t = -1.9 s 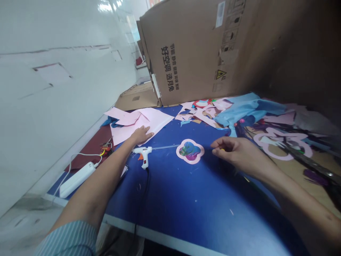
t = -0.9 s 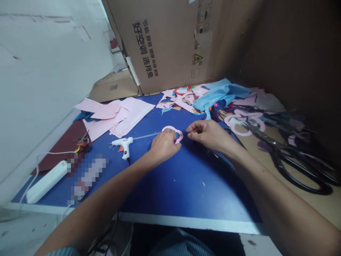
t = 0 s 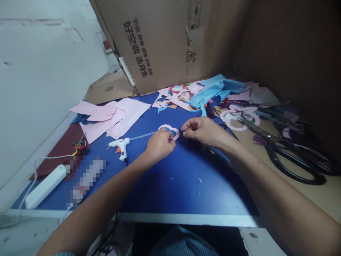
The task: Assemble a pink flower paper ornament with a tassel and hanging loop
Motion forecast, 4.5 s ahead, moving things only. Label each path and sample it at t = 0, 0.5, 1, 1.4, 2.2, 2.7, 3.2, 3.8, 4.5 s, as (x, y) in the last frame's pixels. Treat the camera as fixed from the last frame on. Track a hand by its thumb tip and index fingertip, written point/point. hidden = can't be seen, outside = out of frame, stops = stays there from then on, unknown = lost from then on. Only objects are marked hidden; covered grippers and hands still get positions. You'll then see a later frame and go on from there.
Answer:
pink paper flower ornament: (169, 133) (169, 133) (169, 133) (169, 133) (169, 133) (162, 132) stops
purple tassel with yellow bead: hidden hidden (195, 151) (196, 152) (193, 147) (194, 146) (196, 148) (194, 146) (186, 144)
left hand: (171, 140)/(172, 143) (171, 139)/(173, 143) (172, 139)/(174, 143) (172, 138)/(172, 145) (173, 141)/(174, 143) (182, 139)/(186, 138) (185, 137)/(188, 140) (180, 131)/(181, 133) (177, 127)/(176, 129)

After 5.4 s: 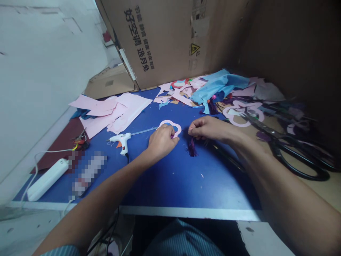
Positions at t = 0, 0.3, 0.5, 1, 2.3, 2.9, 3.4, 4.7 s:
purple tassel with yellow bead: (192, 146) (191, 146) (193, 147) (193, 153) hidden hidden hidden (191, 146)
right hand: (188, 136)/(191, 136) (189, 135)/(191, 136) (189, 136)/(190, 138) (186, 137)/(185, 139) (185, 133)/(182, 134) (185, 133)/(182, 135) (185, 134)/(182, 134) (145, 216)/(134, 205)

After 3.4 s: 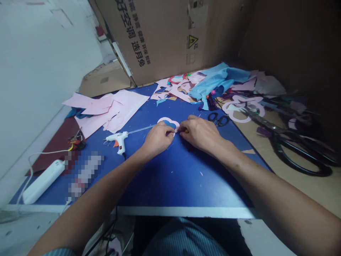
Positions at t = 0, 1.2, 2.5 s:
right hand: (183, 132)/(180, 132) (143, 217)/(132, 207) (119, 146)/(120, 137)

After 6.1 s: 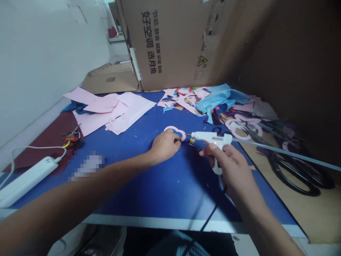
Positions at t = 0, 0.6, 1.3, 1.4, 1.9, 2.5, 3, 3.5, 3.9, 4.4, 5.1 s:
white hot glue gun: (214, 141) (202, 143) (201, 143) (201, 142) (202, 143) (202, 143) (201, 142) (203, 143) (206, 143) (205, 143) (212, 143)
right hand: (208, 142)/(203, 153) (199, 143)/(196, 155) (198, 143)/(196, 155) (198, 143)/(196, 155) (198, 143)/(197, 156) (198, 143)/(197, 155) (198, 144)/(197, 155) (200, 144)/(195, 155) (204, 144)/(197, 155) (202, 143)/(196, 155) (209, 142)/(201, 153)

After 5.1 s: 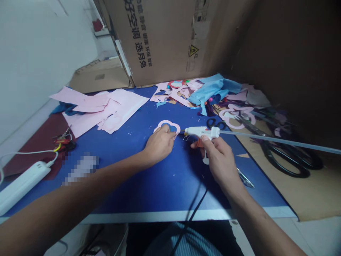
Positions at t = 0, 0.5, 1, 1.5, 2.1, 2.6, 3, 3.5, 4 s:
pink paper flower ornament: (168, 129) (169, 130) (169, 129) (168, 129) (167, 129) (167, 129) (166, 129) (165, 126) (156, 125)
white hot glue gun: (205, 134) (208, 133) (208, 133) (207, 133) (209, 133) (209, 132) (209, 132) (193, 126) (178, 115)
left hand: (173, 137)/(177, 138) (164, 138)/(174, 140) (172, 151)/(178, 141) (175, 153)/(176, 142) (175, 152)/(176, 140) (177, 155)/(176, 142) (177, 155)/(177, 141) (173, 148)/(177, 135) (164, 139)/(167, 131)
right hand: (201, 134)/(195, 146) (205, 133)/(197, 144) (205, 133)/(197, 144) (204, 133)/(197, 144) (206, 133)/(198, 143) (206, 133)/(197, 143) (206, 133)/(197, 143) (188, 126)/(184, 131) (173, 115)/(169, 120)

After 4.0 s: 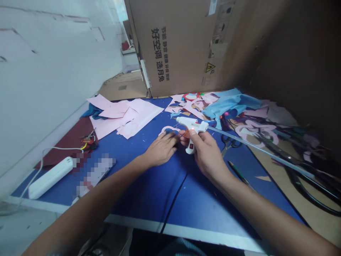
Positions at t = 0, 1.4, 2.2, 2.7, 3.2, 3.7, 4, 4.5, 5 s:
left hand: (176, 149)/(180, 141) (180, 145)/(177, 132) (178, 145)/(176, 132) (176, 144)/(176, 134) (176, 142)/(176, 135) (174, 143)/(175, 133) (171, 141)/(173, 134) (170, 139)/(171, 138) (173, 140)/(175, 133)

